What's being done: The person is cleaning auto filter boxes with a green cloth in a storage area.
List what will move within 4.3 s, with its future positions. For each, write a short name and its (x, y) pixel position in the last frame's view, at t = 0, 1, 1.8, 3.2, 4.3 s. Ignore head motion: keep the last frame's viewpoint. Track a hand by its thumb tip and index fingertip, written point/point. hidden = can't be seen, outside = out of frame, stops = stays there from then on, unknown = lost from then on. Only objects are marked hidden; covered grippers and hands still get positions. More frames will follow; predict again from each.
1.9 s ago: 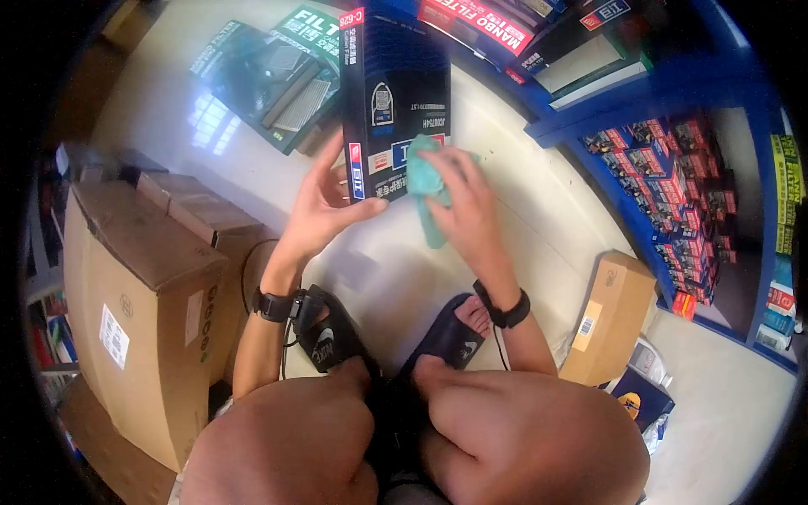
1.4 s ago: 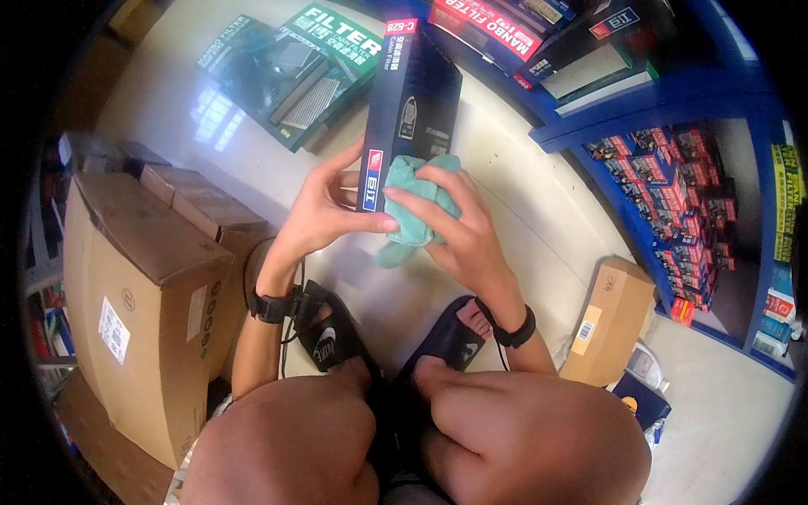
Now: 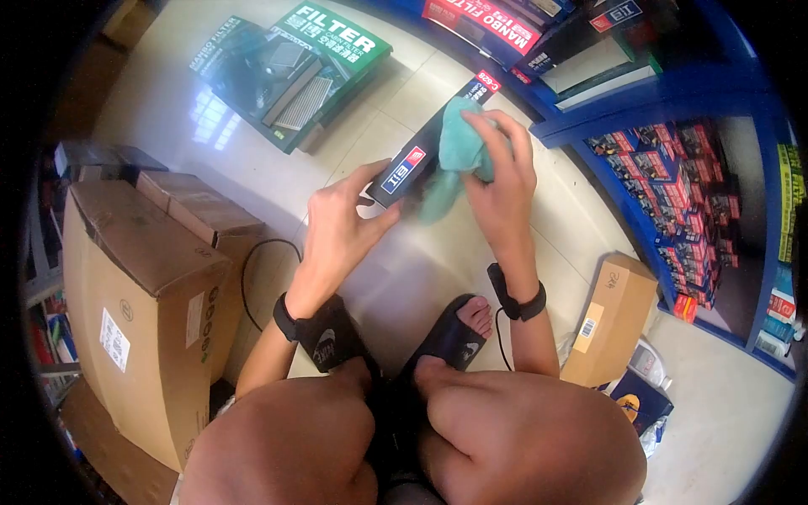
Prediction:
dark navy JC00754H filter box: (429, 145) (436, 137) (442, 139) (438, 144) (416, 126)
green cleaning cloth: (457, 151) (423, 170) (438, 161) (475, 124) (506, 165)
left hand: (392, 201)/(384, 162) (393, 200)/(388, 166) (398, 204)/(390, 172) (398, 202)/(388, 171) (328, 153)/(330, 138)
right hand: (461, 161)/(466, 112) (422, 196)/(410, 150) (436, 189)/(423, 147) (489, 132)/(480, 93) (496, 173)/(511, 137)

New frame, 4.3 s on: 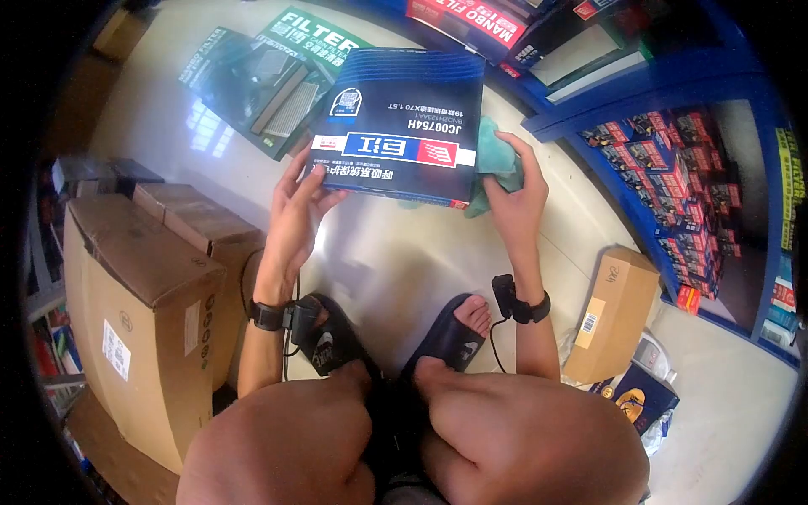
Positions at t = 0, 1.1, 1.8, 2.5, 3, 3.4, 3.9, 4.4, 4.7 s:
dark navy JC00754H filter box: (401, 126) (390, 127) (271, 85) (245, 79) stops
green cleaning cloth: (495, 162) (486, 152) (393, 140) (393, 148) (407, 170) (417, 171) stops
left hand: (315, 158)/(317, 143) (344, 180)/(320, 149) (245, 143)/(225, 137) (237, 125)/(217, 133) (265, 135)/(218, 142) (341, 109)/(334, 97) outside outside outside
right hand: (485, 169)/(498, 132) (483, 157)/(489, 118) (396, 120)/(380, 81) (401, 129)/(385, 90) (415, 175)/(400, 141) (412, 140)/(425, 87) (452, 9)/outside outside (474, 0)/outside

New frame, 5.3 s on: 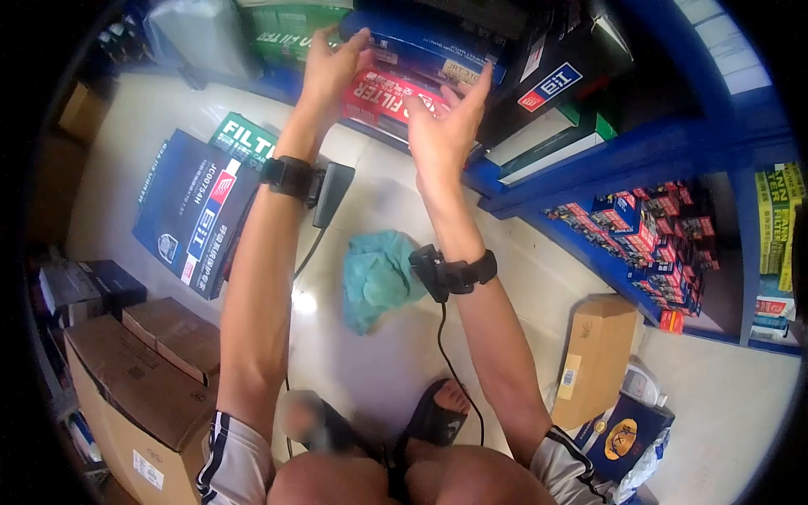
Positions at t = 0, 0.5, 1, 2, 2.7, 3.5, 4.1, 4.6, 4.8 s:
green cleaning cloth: (381, 276) (381, 276) (381, 276) (381, 276) (370, 281) (377, 282) (396, 260) (332, 293) (343, 290)
blue and white filter box: (432, 28) (435, 25) (414, 57) (364, 160) (254, 209) (265, 230) (284, 226) (330, 235) (351, 242)
left hand: (367, 32)/(341, 32) (375, 27)/(335, 34) (334, 61)/(315, 69) (261, 228)/(272, 198) (236, 296)/(229, 253) (255, 302)/(246, 263) (291, 301)/(263, 264) (320, 328)/(290, 276) (328, 338)/(300, 281)
right hand: (409, 99)/(492, 70) (409, 96)/(481, 69) (398, 138)/(473, 98) (478, 237)/(471, 209) (374, 298)/(367, 263) (378, 306)/(352, 281) (400, 313)/(392, 268) (345, 344)/(318, 283) (350, 329)/(330, 291)

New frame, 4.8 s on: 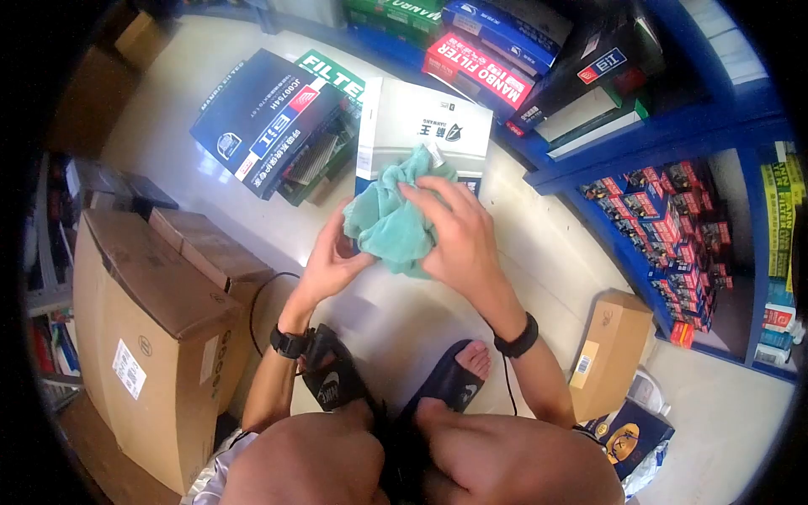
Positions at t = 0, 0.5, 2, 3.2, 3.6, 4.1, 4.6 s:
green cleaning cloth: (398, 212) (440, 184) (408, 221) (400, 237) (462, 208) (429, 243) (444, 243)
blue and white filter box: (423, 158) (417, 202) (431, 195) (420, 196) (418, 199) (413, 201) (408, 198)
left hand: (376, 250)/(361, 191) (384, 276)/(384, 218) (395, 267)/(387, 213) (379, 248)/(370, 210) (388, 251)/(380, 214) (381, 248)/(370, 214) (370, 235)/(349, 200)
right hand: (410, 232)/(405, 183) (443, 201)/(461, 153) (418, 247)/(422, 213) (414, 255)/(413, 223) (467, 215)/(473, 190) (436, 258)/(440, 226) (454, 261)/(458, 228)

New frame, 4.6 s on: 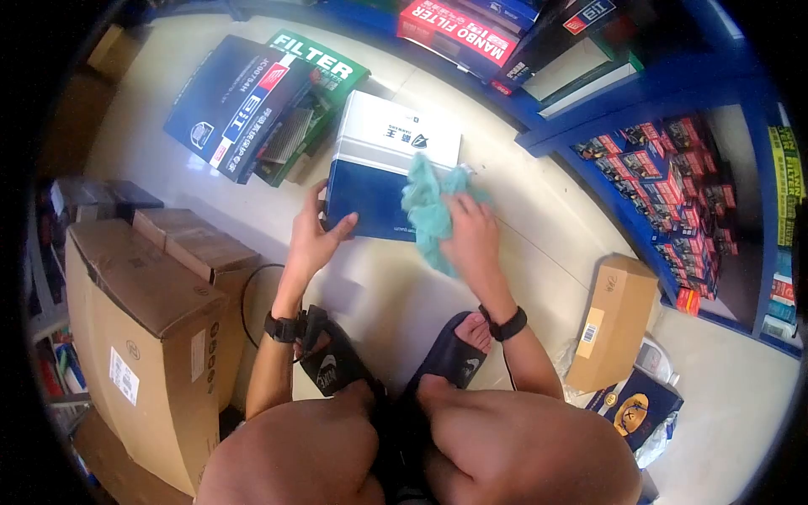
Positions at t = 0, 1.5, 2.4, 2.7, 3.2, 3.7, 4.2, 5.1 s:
green cleaning cloth: (436, 212) (421, 202) (361, 173) (459, 119) (405, 142) (399, 142) (418, 121) (459, 94)
blue and white filter box: (391, 167) (371, 141) (417, 152) (423, 164) (419, 156) (412, 146) (405, 151) (415, 141)
left hand: (354, 209)/(330, 175) (336, 184)/(310, 154) (362, 212)/(355, 186) (370, 213)/(364, 179) (369, 215)/(363, 175) (351, 204)/(338, 177) (349, 208)/(339, 174) (348, 213)/(341, 176)
right hand: (446, 230)/(448, 195) (429, 221)/(437, 185) (377, 199)/(352, 150) (478, 122)/(474, 79) (413, 189)/(414, 115) (424, 161)/(419, 103) (425, 149)/(426, 99) (460, 101)/(474, 63)

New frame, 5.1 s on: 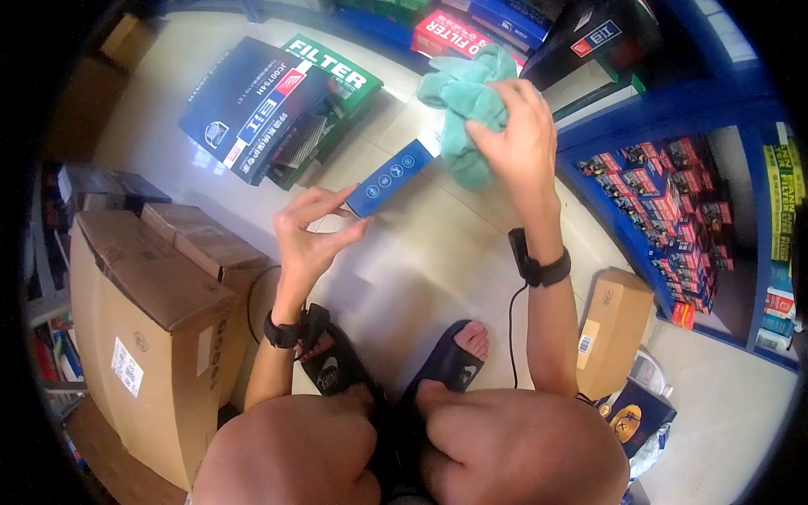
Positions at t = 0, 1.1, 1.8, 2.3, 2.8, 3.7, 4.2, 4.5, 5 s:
green cleaning cloth: (470, 111) (513, 149) (398, 206) (435, 190) (437, 186) (390, 211) (404, 198) (390, 208) (417, 206)
blue and white filter box: (425, 154) (412, 173) (406, 156) (390, 197) (390, 209) (385, 252) (388, 248) (384, 251) (393, 242)
left hand: (359, 220)/(353, 184) (361, 211)/(375, 210) (374, 237)/(348, 180) (374, 255)/(358, 183) (376, 269)/(363, 194) (367, 216)/(339, 172) (369, 218)/(343, 170) (365, 218)/(338, 171) (381, 206)/(356, 154)
right hand: (470, 118)/(485, 82) (520, 166)/(538, 132) (413, 252)/(400, 213) (442, 198)/(445, 160) (440, 177)/(453, 131) (397, 213)/(387, 175) (409, 192)/(401, 161) (392, 205)/(381, 174) (420, 204)/(407, 174)

